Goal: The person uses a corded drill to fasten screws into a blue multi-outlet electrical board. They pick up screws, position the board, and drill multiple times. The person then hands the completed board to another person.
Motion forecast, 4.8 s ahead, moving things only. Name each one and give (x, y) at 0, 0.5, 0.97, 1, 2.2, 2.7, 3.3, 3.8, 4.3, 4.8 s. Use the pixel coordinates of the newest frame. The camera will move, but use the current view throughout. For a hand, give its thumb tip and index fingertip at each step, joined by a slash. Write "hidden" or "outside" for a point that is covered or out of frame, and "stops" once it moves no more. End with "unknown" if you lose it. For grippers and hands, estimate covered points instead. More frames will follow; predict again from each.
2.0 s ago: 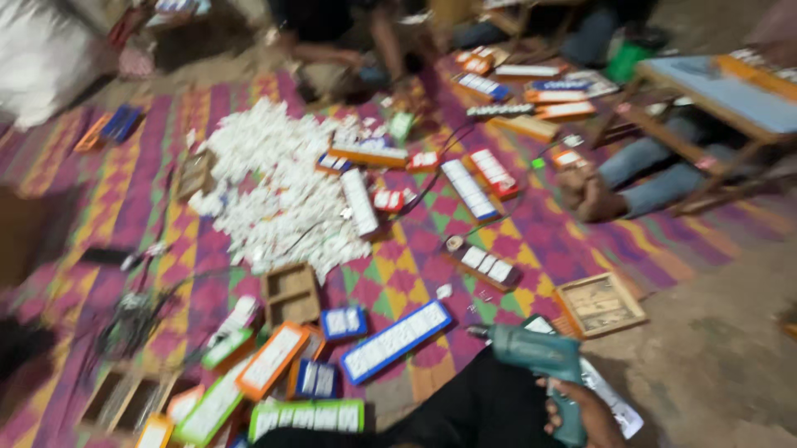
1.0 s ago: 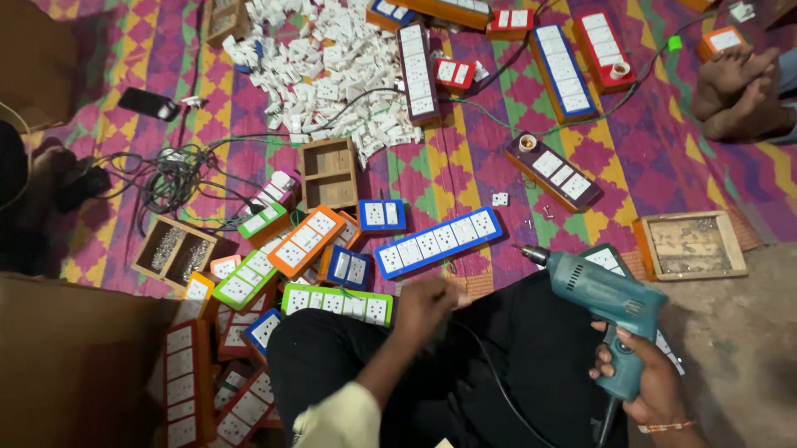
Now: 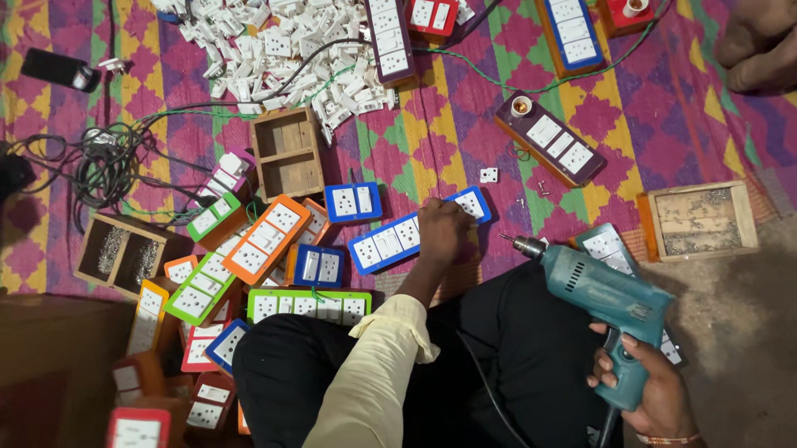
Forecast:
teal corded drill: (606, 295) (608, 291) (582, 276) (581, 276) (546, 255) (544, 253) (550, 247) (537, 246) (543, 251) (559, 250)
left hand: (470, 223)/(472, 220) (472, 231)/(473, 225) (476, 231)/(474, 225) (477, 231)/(474, 226) (478, 232)/(476, 230) (478, 233)/(476, 231) (476, 232)/(477, 231) (475, 230)/(478, 229) (470, 238)/(476, 217) (454, 248)/(433, 210)
right hand: (630, 339)/(595, 326) (632, 336)/(596, 323) (591, 323)/(584, 308) (588, 321)/(581, 308) (557, 302)/(565, 309) (554, 299)/(563, 309) (565, 295)/(562, 279) (552, 293)/(565, 296) (558, 300)/(570, 301) (572, 296)/(573, 284)

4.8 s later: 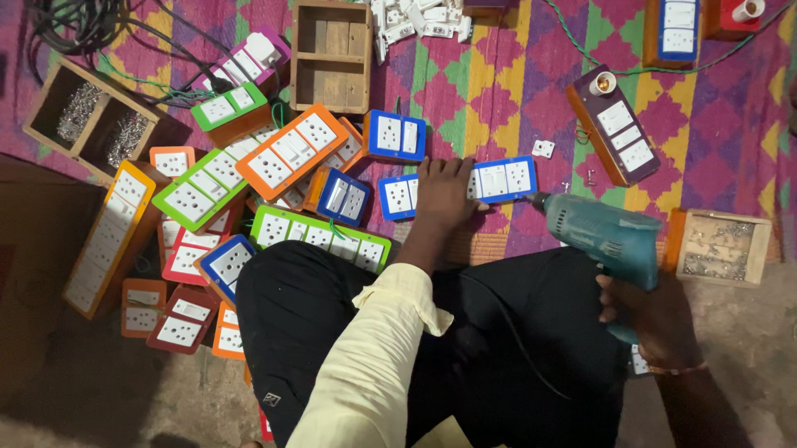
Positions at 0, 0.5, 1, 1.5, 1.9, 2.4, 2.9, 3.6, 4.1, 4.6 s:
teal corded drill: (604, 233) (600, 228) (583, 190) (581, 192) (626, 289) (627, 287) (620, 274) (622, 238) stops
long blue multi-outlet board: (458, 188) (459, 186) (458, 184) (458, 186) (457, 177) (459, 173) (519, 160) (425, 300) (402, 208) outside
left hand: (482, 204)/(473, 157) (481, 207)/(471, 156) (484, 204)/(470, 155) (487, 201)/(472, 153) (483, 195)/(470, 150) (473, 197)/(469, 146) (526, 192)/(513, 111) (466, 305)/(384, 228) (345, 137)/(423, 153) outside
right hand: (604, 281)/(606, 270) (599, 275)/(597, 268) (599, 241)/(607, 248) (593, 236)/(610, 252) (634, 335)/(622, 324) (643, 333)/(608, 321) (635, 316)/(603, 305) (630, 273)/(600, 268) (637, 274)/(605, 270) (639, 282)/(604, 276)

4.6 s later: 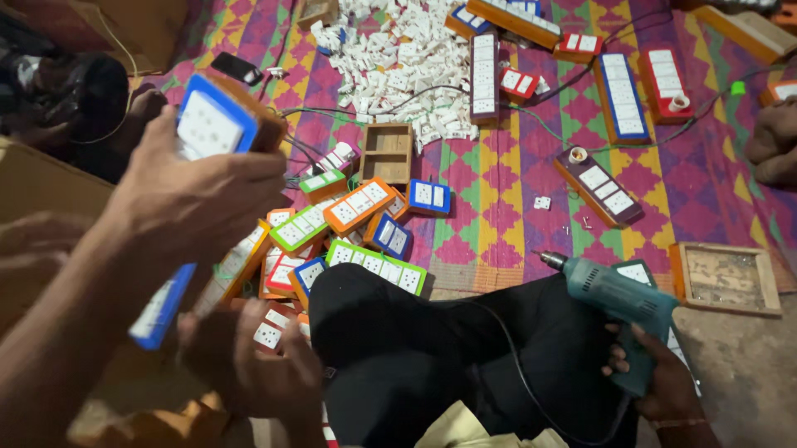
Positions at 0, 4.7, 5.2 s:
teal corded drill: (620, 296) (646, 336) (647, 331)
left hand: (318, 301)/(288, 283) (483, 369)/(489, 347) (464, 382)/(469, 350)
right hand: (637, 328)/(611, 329) (657, 368)/(641, 371) (656, 366)/(643, 370)

